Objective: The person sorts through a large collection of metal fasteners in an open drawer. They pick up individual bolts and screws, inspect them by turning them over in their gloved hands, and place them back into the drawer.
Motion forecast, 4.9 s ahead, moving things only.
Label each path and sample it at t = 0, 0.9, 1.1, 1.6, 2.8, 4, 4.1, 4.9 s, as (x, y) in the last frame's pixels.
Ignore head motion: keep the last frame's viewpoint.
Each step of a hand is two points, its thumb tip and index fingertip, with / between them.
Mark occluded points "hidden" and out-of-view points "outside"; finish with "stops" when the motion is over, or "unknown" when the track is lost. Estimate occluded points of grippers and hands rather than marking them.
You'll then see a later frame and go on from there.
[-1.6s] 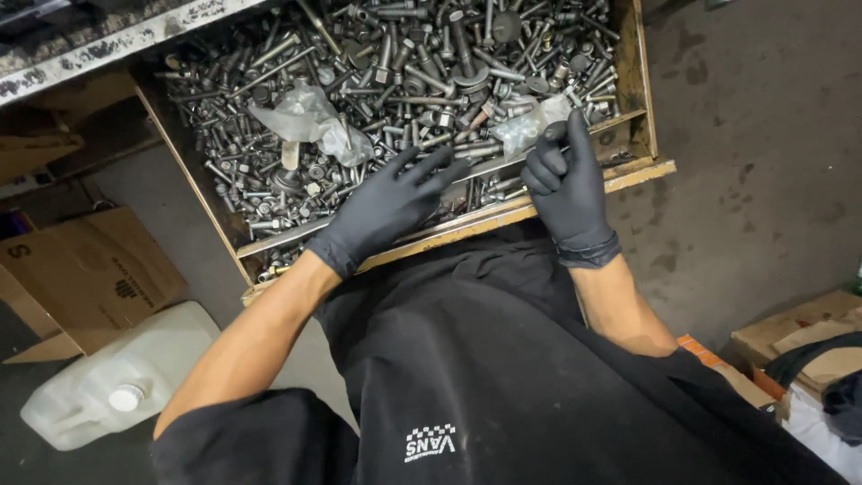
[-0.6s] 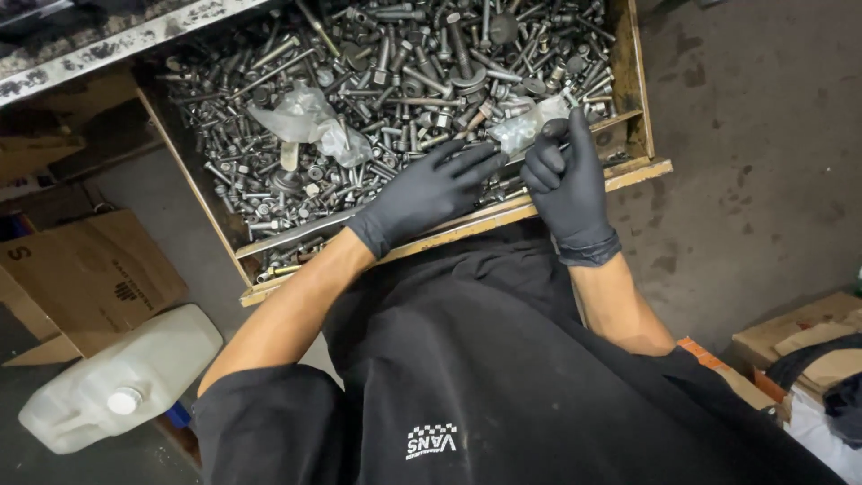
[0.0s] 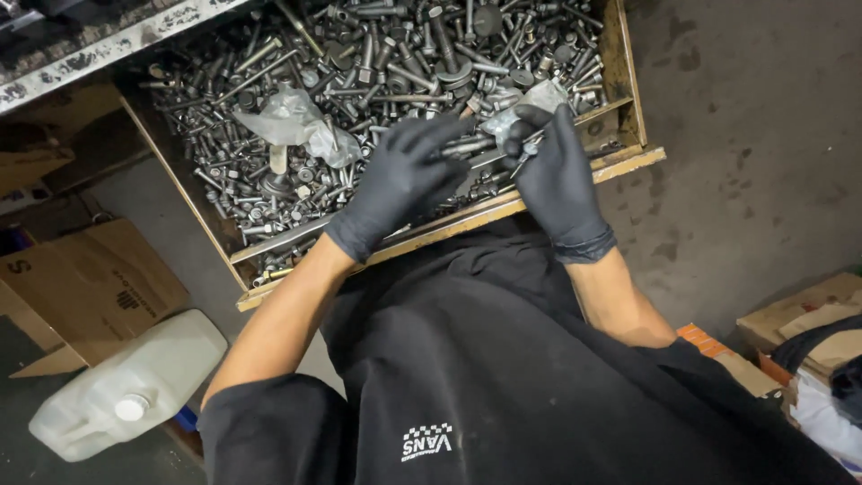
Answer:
handful of small silver bolts: (528, 145) (581, 125) (580, 132) (522, 162) (574, 140) (396, 199) (393, 203) (379, 213)
left hand: (467, 174)/(464, 168) (488, 186)/(496, 170) (483, 176)/(512, 150) (499, 189)/(494, 177) (438, 200)/(438, 186) outside outside (369, 200)/(350, 191)
right hand: (562, 110)/(516, 110) (600, 99)/(573, 114) (598, 104)/(572, 119) (552, 121)/(511, 131) (614, 108)/(565, 110) (384, 179)/(370, 151) (382, 179)/(365, 155) (375, 178)/(345, 141)

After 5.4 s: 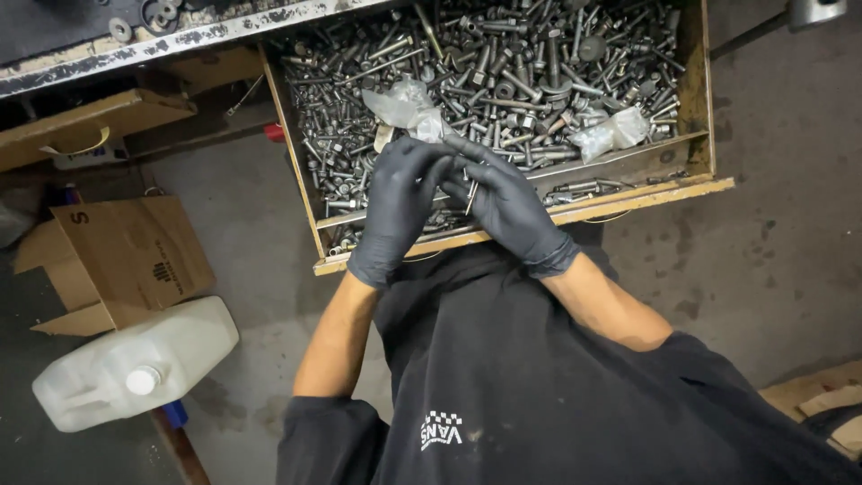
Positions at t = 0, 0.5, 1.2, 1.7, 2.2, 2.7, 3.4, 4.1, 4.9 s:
small flat metal washer: hidden hidden (447, 172) hidden hidden hidden hidden (385, 169) (357, 149)
left hand: (447, 158)/(453, 154) (453, 173)/(459, 149) (450, 178)/(451, 166) (451, 179)/(450, 166) (433, 180)/(440, 162) (437, 168)/(446, 149) (417, 169)/(425, 150) (405, 178)/(387, 152) (364, 153)/(348, 144)
right hand: (468, 171)/(448, 140) (461, 168)/(449, 154) (461, 169)/(451, 165) (456, 170)/(448, 171) (439, 167)/(439, 157) (445, 163)/(442, 154) (426, 164)/(428, 155) (445, 169)/(441, 156) (461, 161)/(453, 156)

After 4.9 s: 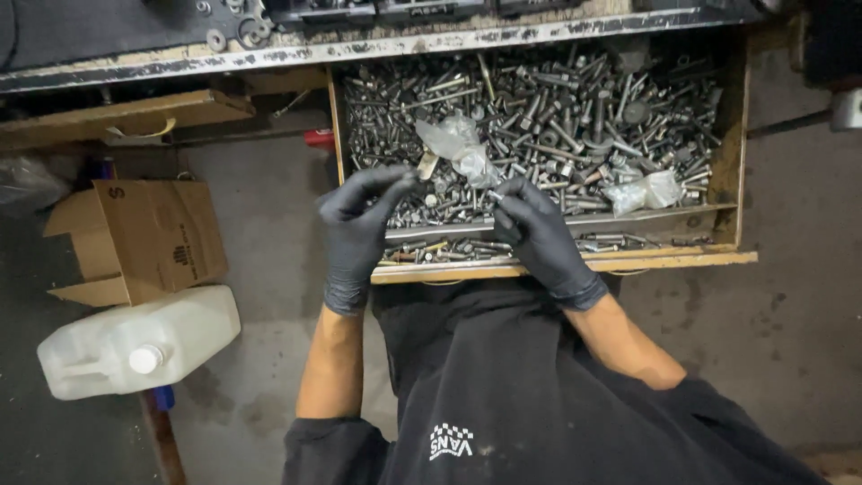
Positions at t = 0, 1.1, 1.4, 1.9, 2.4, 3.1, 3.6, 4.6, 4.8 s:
handful of small silver bolts: hidden (675, 213) (692, 213) (683, 219) hidden hidden hidden hidden hidden
small steel bolt: hidden hidden hidden hidden (580, 211) (544, 228) (554, 230) (558, 196) (569, 193)
left hand: (419, 180)/(407, 171) (569, 243)/(571, 232) (597, 242)/(612, 230) (617, 235)/(619, 227) (573, 211)/(570, 194) (543, 233)/(553, 219) (550, 233)/(552, 225) (311, 122)/(329, 110) (235, 32)/(229, 18)
right hand: (503, 198)/(495, 192) (688, 198)/(663, 218) (702, 208)/(688, 205) (707, 186)/(678, 208) (574, 216)/(574, 197) (540, 232)/(545, 214) (540, 233)/(542, 222) (561, 200)/(565, 196) (574, 195)/(568, 192)

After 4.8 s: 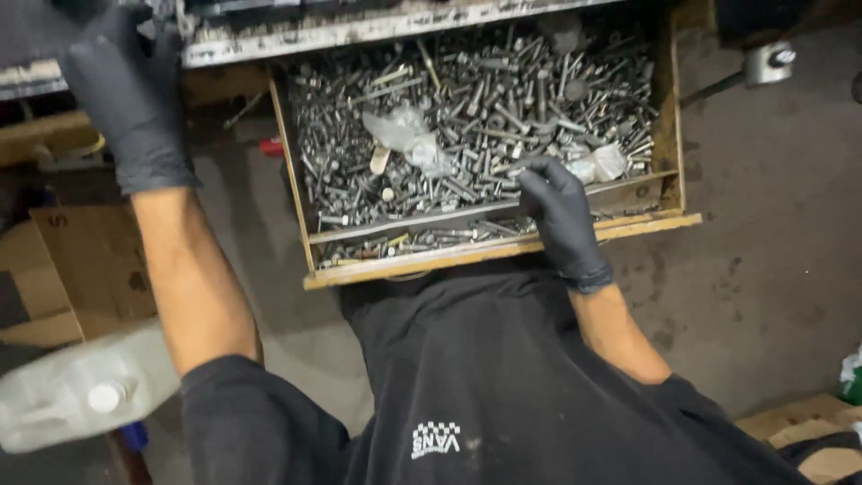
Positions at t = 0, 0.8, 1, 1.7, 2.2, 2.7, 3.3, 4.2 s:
handful of small silver bolts: hidden (624, 165) (633, 170) (630, 175) (617, 174) (645, 170) (647, 176) (585, 194)
left hand: (161, 35)/(152, 19) (511, 221)/(542, 211) (513, 221)/(525, 219) (521, 222)/(527, 214) (509, 222)/(529, 211) (529, 230)/(563, 207) (573, 217)/(570, 214) (550, 196)/(542, 175)
right hand: (521, 172)/(516, 170) (643, 151)/(626, 152) (660, 141)/(633, 162) (655, 148)/(624, 165) (651, 152)/(610, 157) (674, 146)/(645, 153) (683, 156)/(645, 159) (541, 190)/(546, 170)

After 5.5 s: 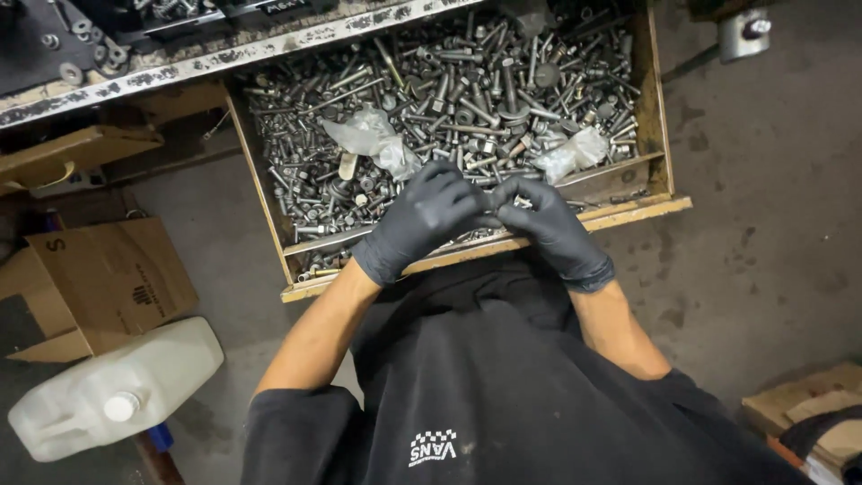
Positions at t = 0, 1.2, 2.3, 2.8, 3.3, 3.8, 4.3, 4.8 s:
handful of small silver bolts: hidden hidden hidden hidden (567, 173) (602, 167) (619, 177) (622, 177)
small silver bolt: (488, 197) hidden (414, 173) (427, 184) hidden hidden hidden hidden
left hand: (497, 216)/(477, 209) (433, 186)/(431, 197) (100, 59)/(94, 47) (411, 195)/(403, 177) (514, 184)/(517, 168) (467, 220)/(501, 218) (527, 216)/(550, 205) (550, 204)/(551, 197)
right hand: (487, 206)/(485, 203) (439, 199)/(440, 191) (420, 176)/(421, 180) (434, 186)/(430, 185) (569, 147)/(556, 150) (619, 151)/(613, 144) (639, 136)/(621, 170) (649, 136)/(628, 168)

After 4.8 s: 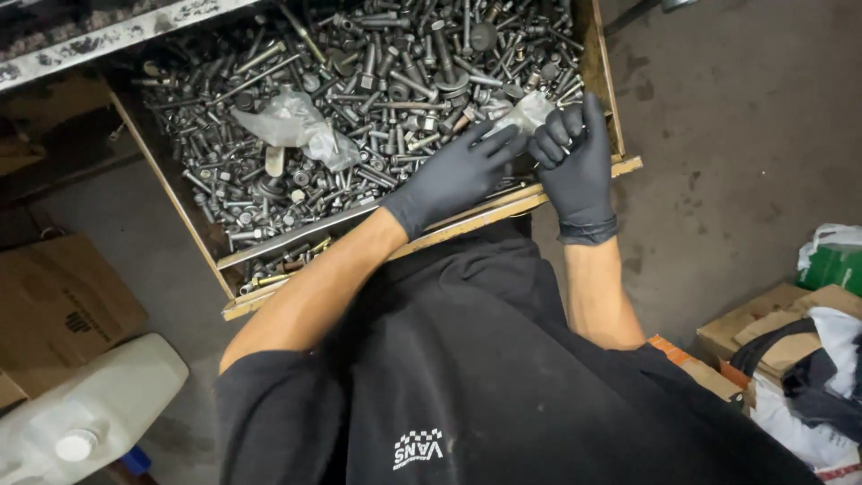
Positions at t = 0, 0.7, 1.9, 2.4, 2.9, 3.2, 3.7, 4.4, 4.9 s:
handful of small silver bolts: (570, 141) (587, 139) (572, 124) (630, 131) (631, 136) (595, 145) (502, 132) (581, 126) (570, 137)
left hand: (501, 176)/(501, 169) (487, 183)/(496, 179) (480, 145)/(479, 135) (526, 164)/(537, 163) (543, 162)/(534, 169) (393, 149)/(395, 140) outside (429, 209)/(429, 204) (395, 207)/(417, 199)
right hand: (593, 96)/(574, 132) (611, 96)/(590, 133) (605, 92)/(571, 107) (649, 92)/(631, 118) (653, 99)/(628, 124) (605, 105)/(595, 139) (505, 89)/(498, 126) (591, 83)/(576, 115) (578, 97)/(565, 126)

